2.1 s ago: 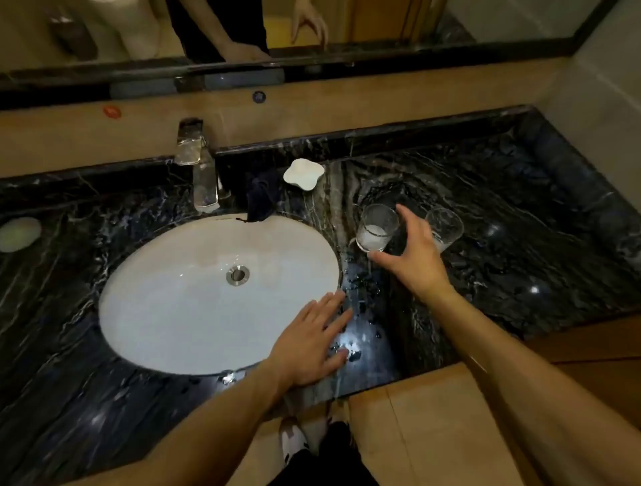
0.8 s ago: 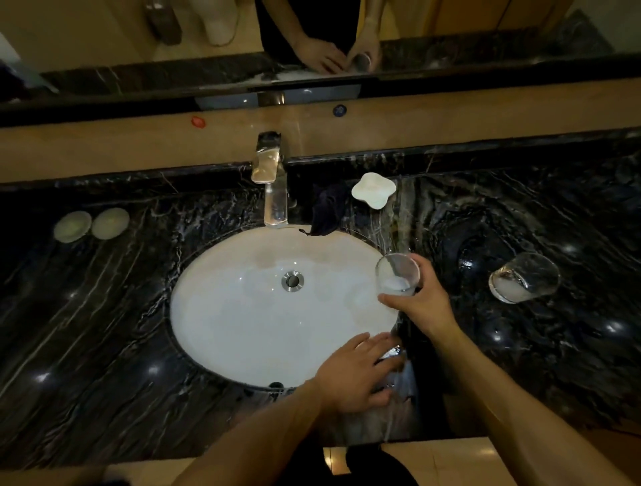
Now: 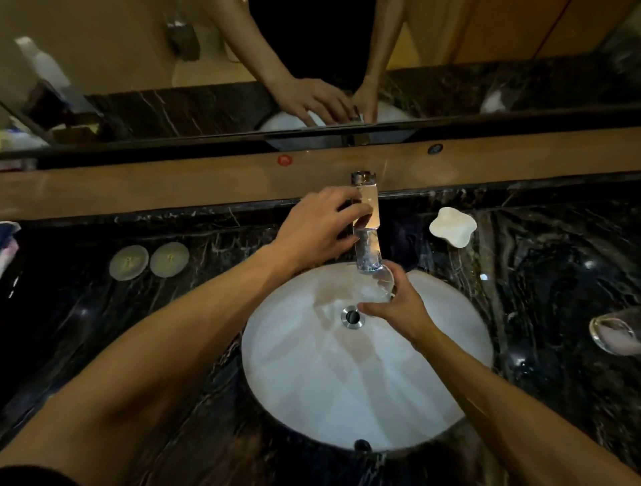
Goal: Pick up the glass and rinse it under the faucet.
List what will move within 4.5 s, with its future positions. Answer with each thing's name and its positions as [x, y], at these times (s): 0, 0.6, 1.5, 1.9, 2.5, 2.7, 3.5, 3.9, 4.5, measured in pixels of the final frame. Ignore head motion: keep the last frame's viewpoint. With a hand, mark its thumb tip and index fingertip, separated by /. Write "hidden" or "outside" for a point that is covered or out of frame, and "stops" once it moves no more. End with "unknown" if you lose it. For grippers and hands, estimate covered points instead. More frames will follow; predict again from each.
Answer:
clear drinking glass: [375, 286] [366, 284] [373, 288] [361, 293] [363, 293] [368, 290] [343, 299] [333, 311] [370, 290]
left hand: [355, 234]/[364, 205] [360, 212]/[365, 201] [251, 318]/[234, 295] [246, 328]/[228, 300] stops
right hand: [356, 304]/[375, 263] [352, 304]/[369, 262] [359, 307]/[377, 265] [351, 315]/[369, 275] [368, 306]/[380, 263] [355, 307]/[372, 263] [343, 286]/[345, 288] [339, 293]/[333, 307] [357, 304]/[373, 263]

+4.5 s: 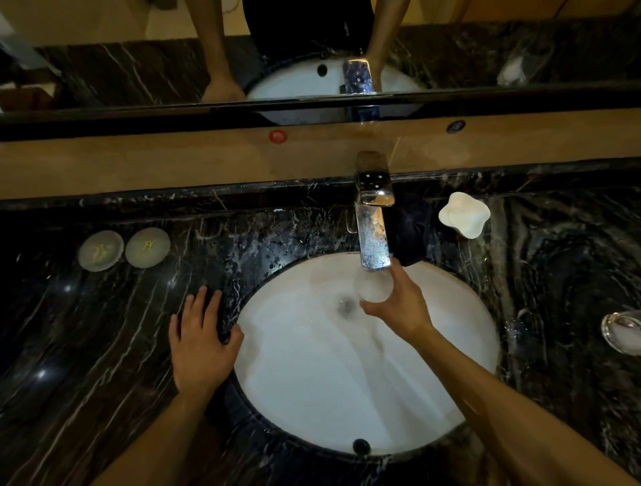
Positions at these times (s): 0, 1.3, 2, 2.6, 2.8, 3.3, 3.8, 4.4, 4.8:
clear drinking glass: [374, 286] [361, 292] [362, 295] [367, 290] [365, 293] [361, 295] [361, 298] [347, 307] [343, 313]
right hand: [359, 301]/[377, 255] [350, 312]/[366, 265] [350, 313]/[369, 268] [351, 308]/[372, 264] [350, 313]/[371, 266] [348, 317]/[370, 270] [348, 319]/[369, 274] [353, 289]/[336, 302] [334, 306]/[349, 296]

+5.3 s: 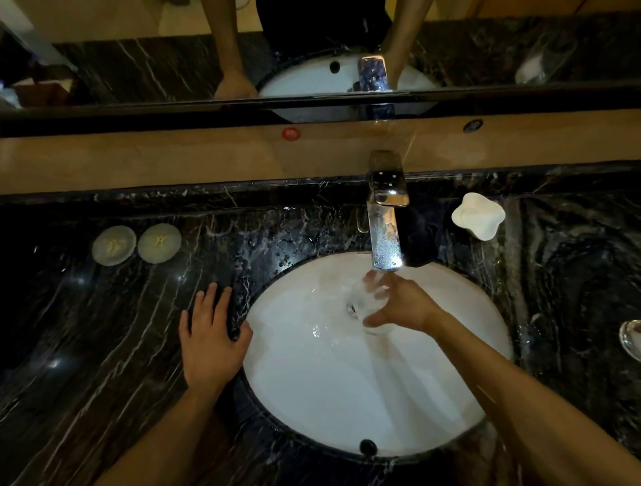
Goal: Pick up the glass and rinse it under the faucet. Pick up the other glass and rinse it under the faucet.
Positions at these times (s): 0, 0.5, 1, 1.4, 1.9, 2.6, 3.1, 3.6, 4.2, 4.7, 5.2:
clear drinking glass: [376, 304] [362, 305] [365, 310] [361, 312] [379, 316] [422, 322] [440, 334] [630, 420] [604, 357] [597, 303] [595, 311]
left hand: [245, 323]/[225, 292] [245, 324]/[225, 292] [246, 324]/[226, 292] [245, 324]/[226, 292] [246, 324]/[226, 293] [388, 227]/[396, 182] [395, 261]/[393, 201] [532, 437]/[540, 398] [567, 467]/[573, 416] stops
right hand: [363, 324]/[369, 283] [349, 310]/[363, 280] [357, 320]/[364, 290] [366, 291]/[348, 307] [380, 298]/[358, 309] [401, 340]/[436, 298] [416, 355]/[456, 309] [594, 430]/outside [585, 373]/[630, 337] [576, 320]/[628, 287] outside

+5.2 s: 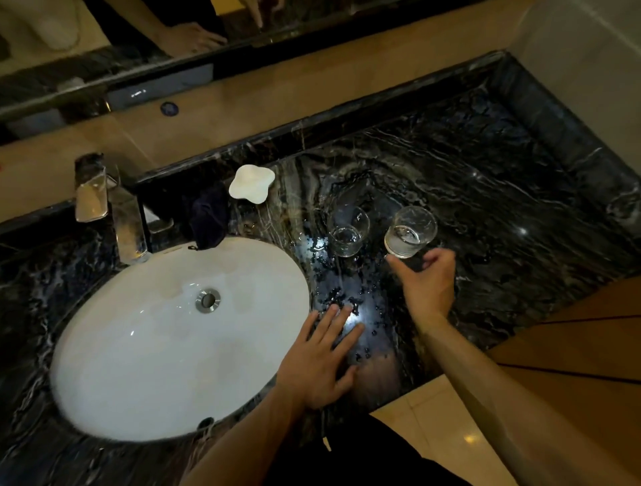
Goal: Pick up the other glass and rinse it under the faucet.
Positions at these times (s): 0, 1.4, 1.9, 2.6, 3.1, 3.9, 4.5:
clear drinking glass: [411, 231] [197, 280] [172, 258] [179, 265] [184, 268] [180, 289] [164, 306]
chrome faucet lever: [91, 194] [91, 194] [103, 188] [109, 189] [121, 188] stops
left hand: [355, 366]/[359, 321] [96, 245]/[90, 232] [101, 218]/[95, 194] [82, 211]/[68, 171] [45, 373]/[18, 347] stops
right hand: [387, 255]/[423, 254] [161, 316]/[175, 267] [140, 286]/[151, 240] [143, 291]/[158, 243] [148, 296]/[160, 250] [143, 294]/[174, 263] [137, 288]/[150, 303]

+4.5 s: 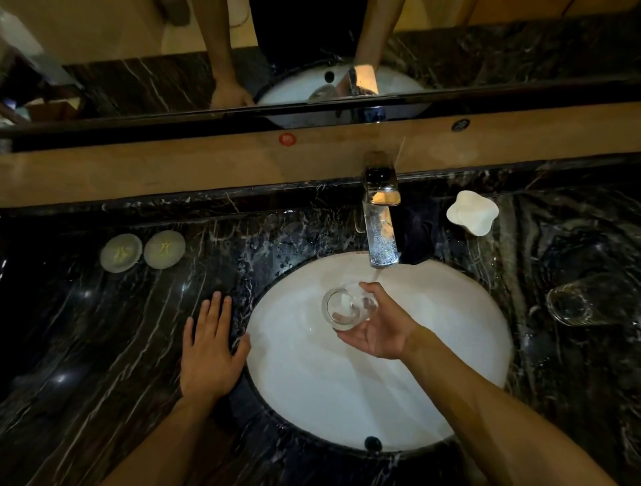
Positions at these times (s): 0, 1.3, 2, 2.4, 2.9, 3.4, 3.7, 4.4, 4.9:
clear drinking glass: [348, 306] [368, 296] [357, 285] [386, 279] [358, 286] [376, 281] [388, 289] [351, 307] [376, 288]
right hand: [352, 286]/[345, 301] [356, 305]/[371, 273] [348, 291]/[369, 263] [379, 296]/[391, 249] [354, 298]/[358, 271] [366, 295]/[384, 254] [380, 303]/[390, 264] [354, 290]/[345, 289] [356, 304]/[379, 260]

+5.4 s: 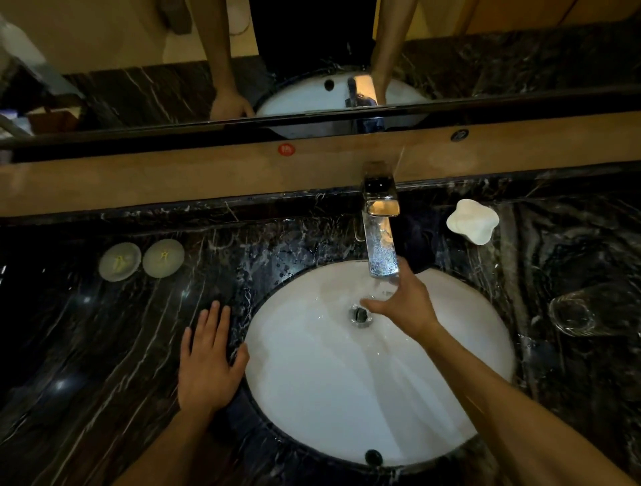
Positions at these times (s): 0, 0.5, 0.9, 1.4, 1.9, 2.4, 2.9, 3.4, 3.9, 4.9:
clear drinking glass: [381, 292] [365, 303] [388, 310] [383, 298] [349, 298] [355, 315] [408, 316] [430, 314] [432, 336] [420, 364]
left hand: [242, 345]/[222, 310] [242, 345]/[222, 310] [243, 345]/[223, 310] [243, 345]/[223, 311] [243, 345]/[223, 310] [243, 345]/[223, 309] [301, 282]/[294, 251] [382, 229]/[390, 198] [368, 280]/[372, 226] [315, 409]/[308, 368]
right hand: [358, 302]/[382, 257] [353, 315]/[370, 278] [375, 328]/[382, 286] [364, 306]/[385, 269] [351, 291]/[348, 288] [362, 297]/[349, 305] [389, 340]/[408, 290] [407, 334]/[431, 284] [411, 343]/[432, 294] [424, 343]/[388, 367]

